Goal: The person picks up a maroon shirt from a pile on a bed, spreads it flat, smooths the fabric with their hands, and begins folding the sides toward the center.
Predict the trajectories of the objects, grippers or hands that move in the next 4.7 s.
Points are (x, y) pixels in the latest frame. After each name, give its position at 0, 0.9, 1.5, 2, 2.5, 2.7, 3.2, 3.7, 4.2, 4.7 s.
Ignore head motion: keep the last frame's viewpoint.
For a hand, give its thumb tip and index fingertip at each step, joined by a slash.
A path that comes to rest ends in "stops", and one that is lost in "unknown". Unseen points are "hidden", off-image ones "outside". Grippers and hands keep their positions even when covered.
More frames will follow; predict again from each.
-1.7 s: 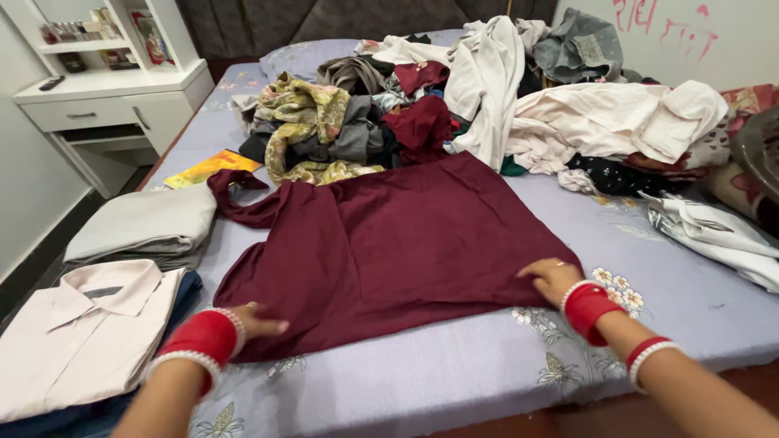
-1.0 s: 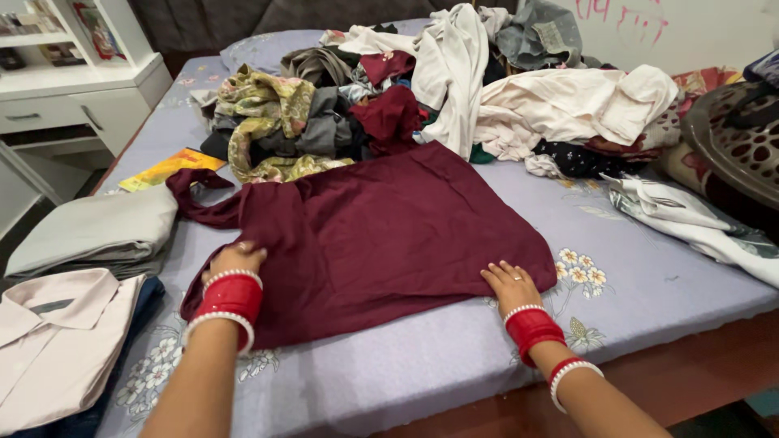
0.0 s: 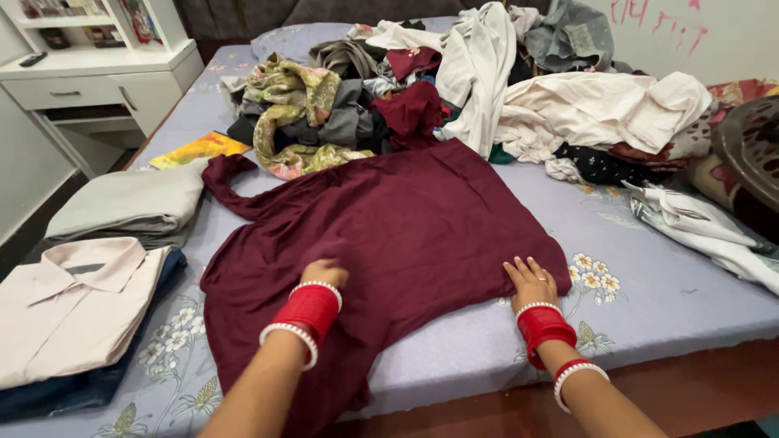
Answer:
maroon long-sleeved shirt: (383, 243) (375, 250) (394, 282) (396, 285) (398, 277) (397, 275) (397, 282) (411, 280) (405, 264) (390, 261)
left hand: (343, 280)/(333, 264) (228, 330)/(197, 324) (293, 316)/(294, 297) (314, 316)/(287, 295) (418, 279)/(416, 284) (434, 312)/(436, 315) (305, 296)/(281, 276) (260, 233)/(247, 232) (247, 219)/(239, 219) (310, 229)/(284, 216)
right hand: (520, 292)/(506, 262) (573, 284)/(546, 263) (447, 320)/(424, 302) (554, 287)/(577, 274) (392, 271)/(397, 234) (402, 260)/(417, 229) (494, 267)/(506, 244) (342, 307)/(335, 276) (345, 301)/(334, 279) (463, 224)/(464, 217)

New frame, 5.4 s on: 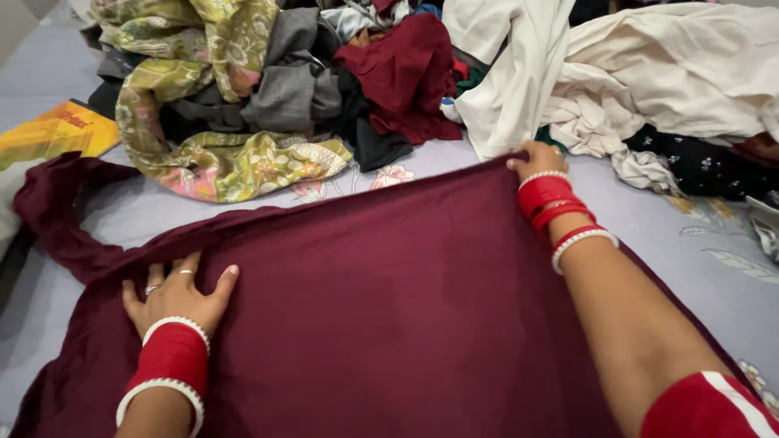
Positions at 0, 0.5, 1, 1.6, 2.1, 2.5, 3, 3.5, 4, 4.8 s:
maroon long-sleeved shirt: (371, 353) (385, 344) (383, 348) (377, 343) (380, 345) (379, 355) (372, 376) (367, 376) (383, 383) (389, 413)
left hand: (236, 271)/(195, 250) (238, 270)/(197, 240) (237, 271)/(196, 242) (238, 268)/(197, 240) (235, 270)/(195, 242) (255, 297)/(205, 269) (262, 312)/(221, 278) (219, 395)/(188, 348) (141, 423)/(96, 397) (141, 426)/(105, 395)
right hand: (503, 167)/(511, 157) (349, 367)/(322, 305) (484, 191)/(512, 162) (411, 199)/(426, 166) (519, 238)/(532, 204) (467, 274)/(487, 235) (601, 284)/(621, 257) (591, 275)/(609, 249) (489, 302)/(504, 258) (550, 346)/(567, 308)

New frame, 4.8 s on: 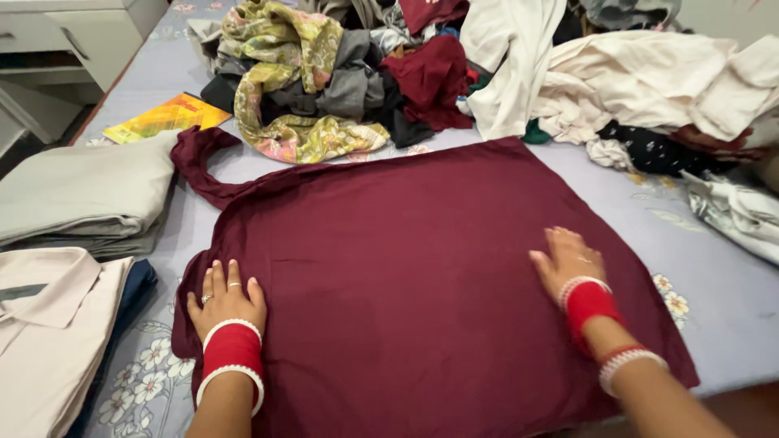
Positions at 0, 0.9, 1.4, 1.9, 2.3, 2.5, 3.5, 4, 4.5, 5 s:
maroon long-sleeved shirt: (414, 290) (407, 295) (422, 289) (435, 288) (447, 299) (436, 285) (414, 267) (409, 279) stops
left hand: (252, 282)/(229, 263) (316, 319)/(289, 293) (261, 347)/(236, 333) (216, 381)/(190, 381) (297, 341)/(285, 318) (237, 321)/(205, 301) (286, 213)/(276, 195) (294, 214)/(263, 198) (293, 208)/(265, 191) (292, 207)/(265, 191)
right hand: (530, 254)/(545, 232) (614, 301)/(639, 279) (358, 352)/(365, 303) (352, 352)/(362, 299) outside/(267, 420) (346, 332)/(340, 294) (341, 279)/(332, 246) (326, 270)/(318, 237) (311, 206)/(308, 182) (350, 225)/(341, 203)

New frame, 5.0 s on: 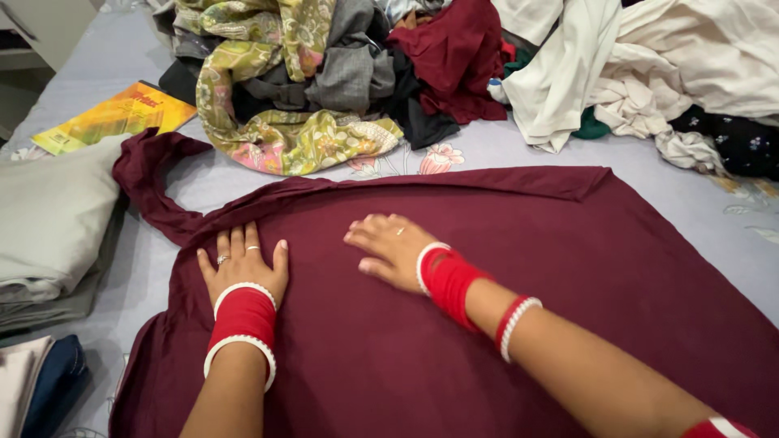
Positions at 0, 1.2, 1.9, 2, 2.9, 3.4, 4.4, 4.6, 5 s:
maroon long-sleeved shirt: (438, 335) (443, 299) (437, 299) (434, 299) (439, 306) (440, 309) (432, 320) (434, 325) (434, 335)
left hand: (282, 243)/(245, 221) (370, 213)/(327, 187) (369, 210)/(325, 184) (369, 211)/(326, 186) (370, 212)/(327, 187) (367, 214)/(324, 188) (388, 286)/(349, 247) (389, 292)/(352, 254) (387, 292)/(350, 258)
right hand: (359, 268)/(346, 236) (411, 187)/(418, 155) (504, 161)/(513, 133) (512, 187)/(514, 156) (564, 167)/(577, 140) (585, 206)/(598, 175) (535, 219)/(548, 182) (514, 239)/(538, 202) (629, 274)/(656, 243)

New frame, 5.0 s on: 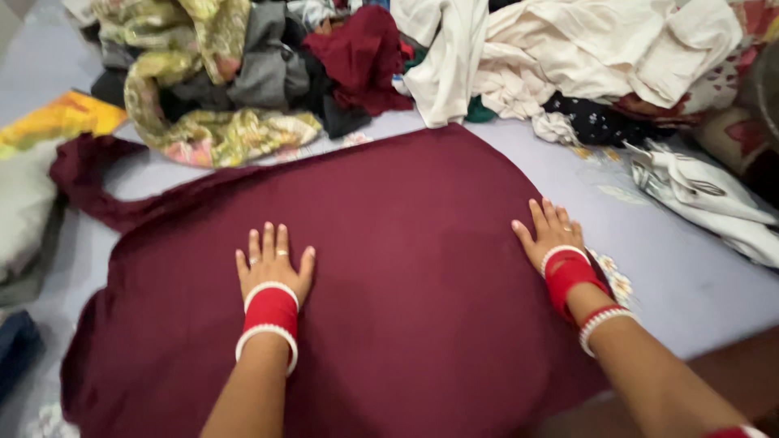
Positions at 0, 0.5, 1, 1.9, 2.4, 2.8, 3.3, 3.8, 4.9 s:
maroon long-sleeved shirt: (353, 286) (354, 297) (347, 300) (349, 303) (359, 308) (363, 309) (367, 310) (367, 316) (374, 314)
left hand: (308, 251)/(276, 226) (302, 292)/(268, 269) (302, 298)/(267, 275) (302, 317)/(273, 291) (305, 337)/(276, 308) (311, 348)/(279, 317) (200, 382)/(164, 354) (349, 423)/(297, 371) outside
right hand: (511, 224)/(532, 198) (328, 317)/(337, 269) (529, 259)/(563, 235) (541, 282)/(568, 255) (389, 376)/(391, 331) (541, 310)/(560, 281) (422, 316)/(436, 274) (416, 312)/(431, 270) (528, 394)/(470, 360)

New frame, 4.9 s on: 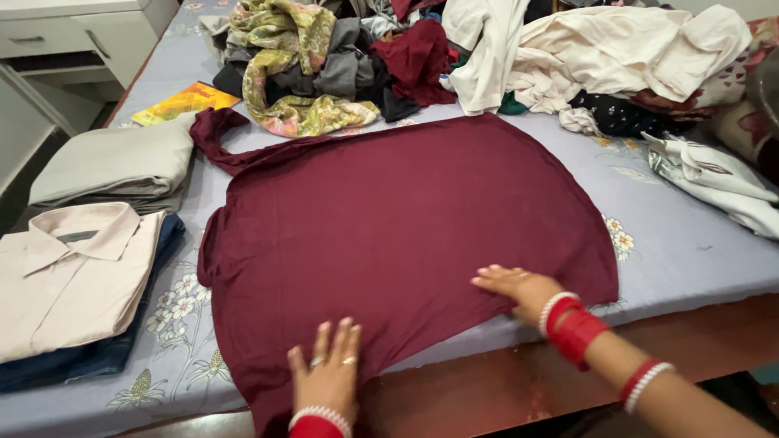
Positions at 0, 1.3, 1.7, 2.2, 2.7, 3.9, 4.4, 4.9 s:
maroon long-sleeved shirt: (402, 231) (389, 205) (382, 199) (384, 203) (389, 197) (397, 239) (396, 230) (391, 236)
left hand: (341, 390)/(352, 323) (290, 224)/(228, 206) (294, 310)/(254, 250) (263, 198)/(261, 195) (238, 255)/(217, 248) (330, 257)/(335, 227) (331, 230)/(330, 226) (383, 264)/(369, 237)
right hand: (518, 306)/(474, 278) (533, 193)/(543, 172) (437, 257)/(424, 227) (454, 250)/(432, 230) (487, 230)/(462, 217) (548, 239)/(528, 214) (530, 213)/(528, 204) (466, 277)/(467, 242)

